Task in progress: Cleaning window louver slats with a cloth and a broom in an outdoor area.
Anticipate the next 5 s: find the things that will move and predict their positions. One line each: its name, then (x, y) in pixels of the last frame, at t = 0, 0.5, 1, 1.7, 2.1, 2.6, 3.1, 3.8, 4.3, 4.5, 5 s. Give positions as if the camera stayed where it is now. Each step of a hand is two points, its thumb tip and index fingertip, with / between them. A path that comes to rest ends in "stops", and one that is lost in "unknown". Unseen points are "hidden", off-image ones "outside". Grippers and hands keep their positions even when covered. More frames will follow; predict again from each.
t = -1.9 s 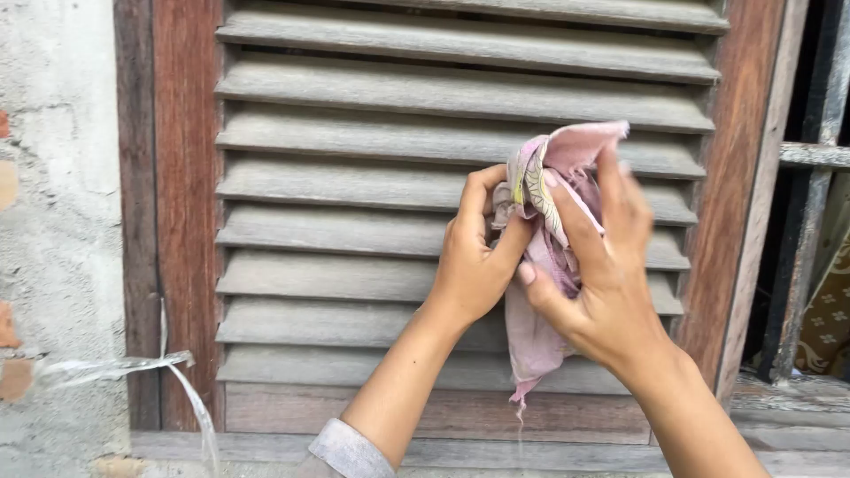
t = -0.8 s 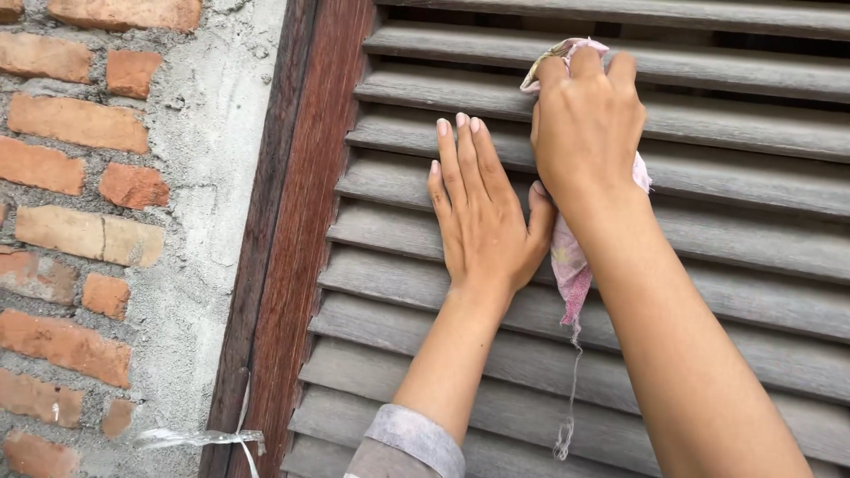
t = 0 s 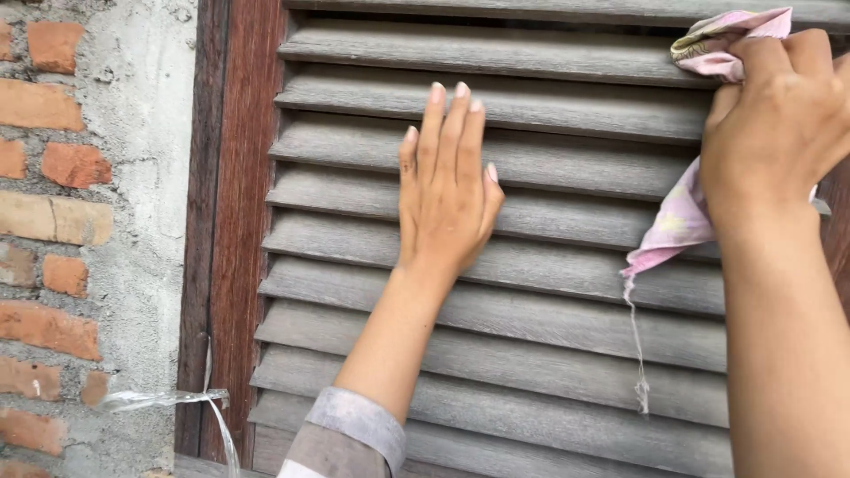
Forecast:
pink cloth rag: (688, 206) (572, 327) outside outside outside outside outside outside outside outside outside
left hand: (485, 171)/(472, 103) (537, 368)/(510, 286) outside outside outside outside outside outside outside outside outside
right hand: (750, 105)/(737, 73) (564, 337)/(569, 294) outside outside outside outside outside outside outside outside outside

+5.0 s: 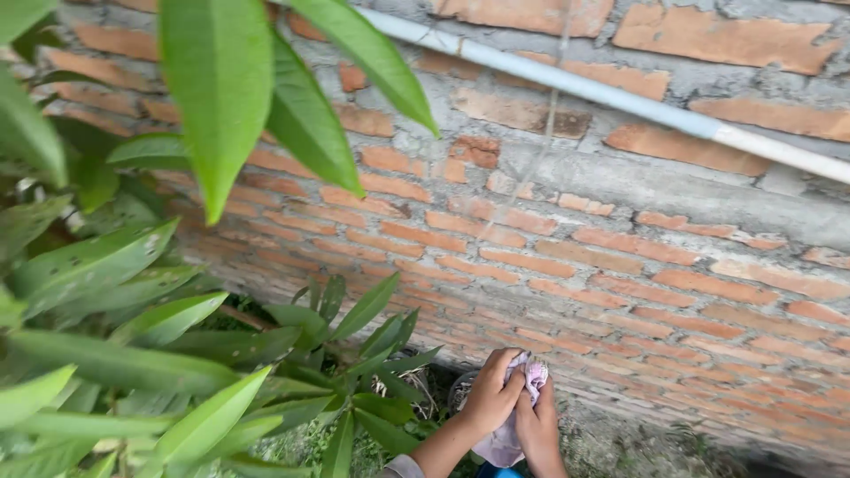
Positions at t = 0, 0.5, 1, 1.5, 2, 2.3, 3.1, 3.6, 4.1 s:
pink cloth rag: (521, 398) outside outside outside outside outside outside outside outside
left hand: (521, 371)/(521, 353) (383, 476)/(370, 449) outside unknown
right hand: (525, 389)/(532, 369) (401, 456)/(394, 428) outside unknown

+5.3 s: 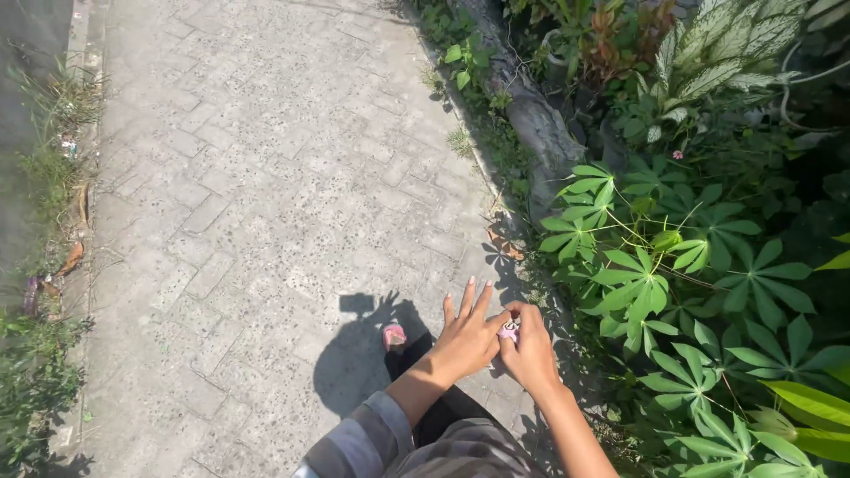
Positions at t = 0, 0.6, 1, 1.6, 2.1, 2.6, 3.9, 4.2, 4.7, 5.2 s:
pink cloth rag: (509, 331) (459, 324) outside outside outside outside outside outside outside outside
left hand: (492, 335)/(504, 310) (457, 334)/(456, 298) outside outside outside outside outside outside outside outside
right hand: (504, 329)/(507, 306) (472, 326)/(457, 289) outside outside outside outside outside outside outside outside

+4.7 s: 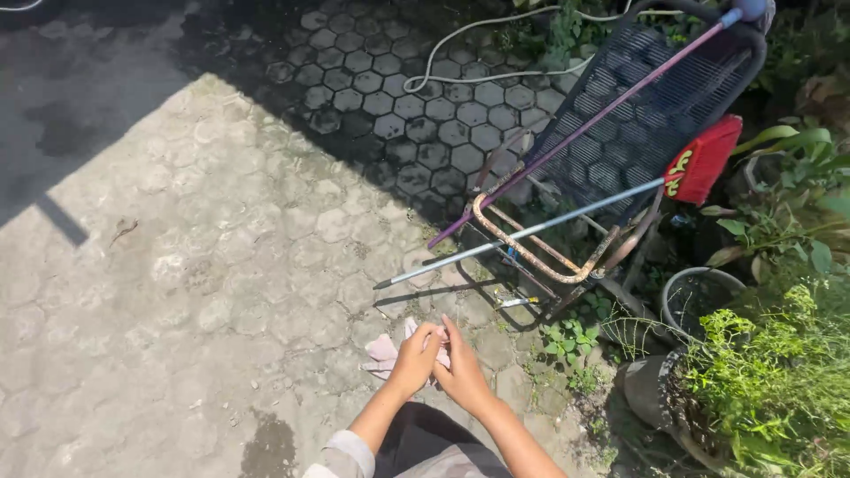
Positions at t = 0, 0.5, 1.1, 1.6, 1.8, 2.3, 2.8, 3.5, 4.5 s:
pink cloth rag: (396, 351) (430, 387) (397, 422) (354, 452) (336, 428) (439, 328) (485, 368) (446, 446) outside
red broom with grey handle: (571, 216) (571, 216) (571, 216) (557, 264) (579, 225) (702, 352) outside outside outside
left hand: (443, 346)/(445, 346) (458, 378)/(453, 360) (410, 402)/(430, 393) (371, 439)/(386, 427) (362, 423)/(380, 398) (477, 387)/(502, 348) (557, 472)/(554, 451) outside outside
right hand: (436, 369)/(450, 323) (445, 368)/(460, 344) (455, 402)/(453, 404) (456, 416)/(464, 425) (461, 416)/(456, 419) (625, 365)/(616, 387) outside outside outside

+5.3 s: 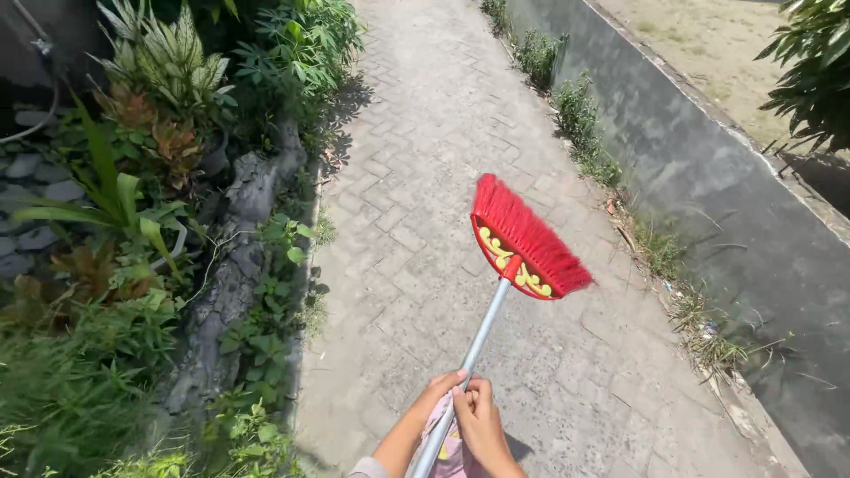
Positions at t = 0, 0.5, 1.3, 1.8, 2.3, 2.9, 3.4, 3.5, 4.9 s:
pink cloth rag: (449, 438) (434, 389) (425, 298) (423, 262) (416, 405) hidden outside outside (402, 45)
red broom with grey handle: (478, 343) (422, 286) (416, 218) (410, 188) (430, 301) hidden outside (343, 392) (386, 2)
left hand: (462, 373)/(477, 378) (415, 312)/(433, 309) (410, 240)/(428, 246) (401, 212)/(419, 215) (411, 328)/(435, 335) unknown
right hand: (455, 389)/(463, 387) (413, 327)/(426, 319) (411, 245)/(421, 230) (404, 216)/(412, 201) (407, 347)/(427, 320) unknown

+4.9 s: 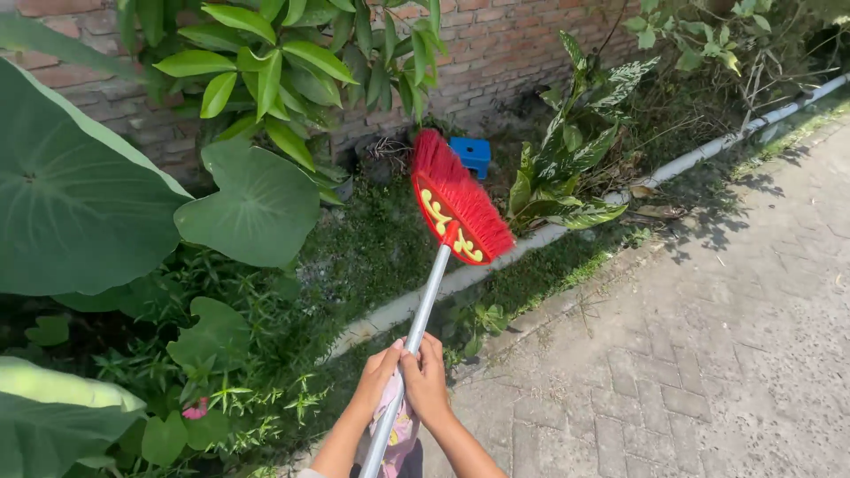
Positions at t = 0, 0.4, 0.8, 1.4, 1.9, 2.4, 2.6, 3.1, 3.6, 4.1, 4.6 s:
pink cloth rag: (396, 428) (436, 258) (449, 163) (465, 39) outside outside outside outside outside outside outside
red broom with grey handle: (425, 308) (456, 168) (466, 94) outside outside outside outside outside outside outside outside
left hand: (398, 343)/(416, 345) (433, 200)/(444, 203) (449, 130)/(453, 135) (468, 18)/(470, 25) outside outside outside outside outside outside outside
right hand: (405, 351)/(406, 338) (441, 191)/(438, 187) (456, 104)/(453, 102) (467, 43)/(468, 31) (488, 11)/outside outside outside outside outside outside outside

